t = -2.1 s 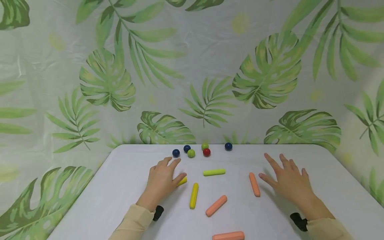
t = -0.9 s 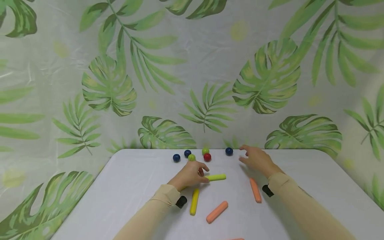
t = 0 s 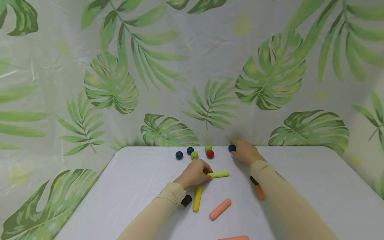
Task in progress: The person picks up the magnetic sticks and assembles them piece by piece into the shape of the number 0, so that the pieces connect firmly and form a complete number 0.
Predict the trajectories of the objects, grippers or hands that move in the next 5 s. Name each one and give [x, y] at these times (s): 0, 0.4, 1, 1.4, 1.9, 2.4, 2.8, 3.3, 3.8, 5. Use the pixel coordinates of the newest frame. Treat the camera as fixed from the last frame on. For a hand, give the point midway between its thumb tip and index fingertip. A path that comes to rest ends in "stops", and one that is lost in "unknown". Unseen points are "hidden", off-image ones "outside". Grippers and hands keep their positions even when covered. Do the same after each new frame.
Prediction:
lime green magnetic stick: [218, 175] [219, 175] [219, 175] [217, 172] [218, 167] [219, 167] stops
dark blue magnetic ball: [232, 149] [232, 148] [232, 149] [236, 152] [239, 158] [239, 164] [237, 167] stops
left hand: [214, 176] [214, 176] [214, 176] [214, 172] [214, 168] [216, 166] [217, 167] [218, 168] [218, 167] [208, 158]
right hand: [233, 147] [233, 148] [233, 149] [237, 152] [240, 158] [239, 165] [238, 168] stops

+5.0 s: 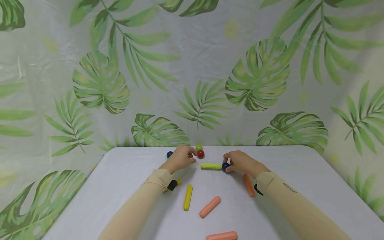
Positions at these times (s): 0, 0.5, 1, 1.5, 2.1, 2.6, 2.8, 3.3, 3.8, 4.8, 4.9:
dark blue magnetic ball: [170, 155] [170, 155] [170, 155] [170, 155] [171, 155] [170, 156] [171, 156] [171, 157] [177, 160] [192, 166] [193, 167]
left hand: [199, 158] [186, 147] [176, 149] [175, 150] [175, 152] [175, 154] [175, 155] [176, 156] [181, 160] [196, 166] [197, 167]

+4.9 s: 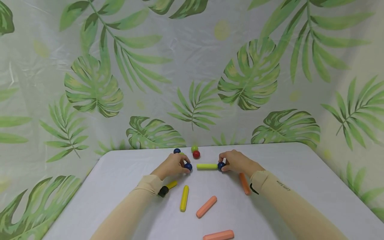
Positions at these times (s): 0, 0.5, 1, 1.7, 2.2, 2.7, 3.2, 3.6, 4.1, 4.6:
lime green magnetic stick: [208, 167] [208, 167] [208, 167] [206, 166] [203, 166] stops
yellow magnetic stick: [171, 185] [171, 185] [171, 185] [171, 185] [171, 185] [171, 185] [163, 188] [164, 188] [165, 187] [172, 183]
left hand: [193, 167] [196, 168] [197, 168] [196, 166] [191, 166] [179, 176] [172, 185] [170, 188] [171, 187] [177, 181]
right hand: [223, 167] [223, 168] [224, 168] [222, 166] [221, 166] [212, 165] [201, 165] [195, 166] stops

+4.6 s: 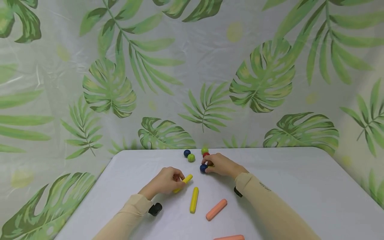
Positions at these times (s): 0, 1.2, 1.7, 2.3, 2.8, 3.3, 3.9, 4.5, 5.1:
yellow magnetic stick: [183, 183] [205, 181] stops
left hand: [187, 183] [207, 180] [208, 179] [209, 179] [209, 179] [207, 178] [197, 169] [192, 156] [195, 156]

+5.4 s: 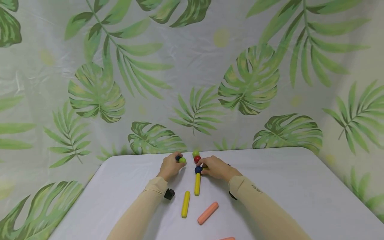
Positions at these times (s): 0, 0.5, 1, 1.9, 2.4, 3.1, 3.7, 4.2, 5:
green magnetic ball: [182, 161] [183, 162] [186, 163] [189, 174] [192, 185] [195, 196] stops
left hand: [187, 159] [187, 161] [191, 162] [194, 174] [196, 185] [200, 195] stops

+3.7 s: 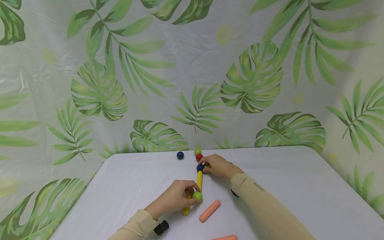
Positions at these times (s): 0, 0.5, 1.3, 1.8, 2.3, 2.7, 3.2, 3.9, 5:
green magnetic ball: [197, 197] [198, 195] [197, 195] [196, 194] [197, 195] [196, 195] [195, 195] [192, 195] [190, 194]
yellow magnetic stick: [187, 203] [187, 203] [187, 203] [187, 203] [187, 203] [187, 203] [185, 202] [179, 209] [188, 215]
left hand: [202, 196] [202, 195] [201, 195] [200, 195] [200, 195] [196, 194] [190, 197] [184, 205] [191, 209]
right hand: [204, 168] [204, 168] [202, 168] [205, 172] [204, 188] [201, 192] [197, 194] [195, 193] [194, 193]

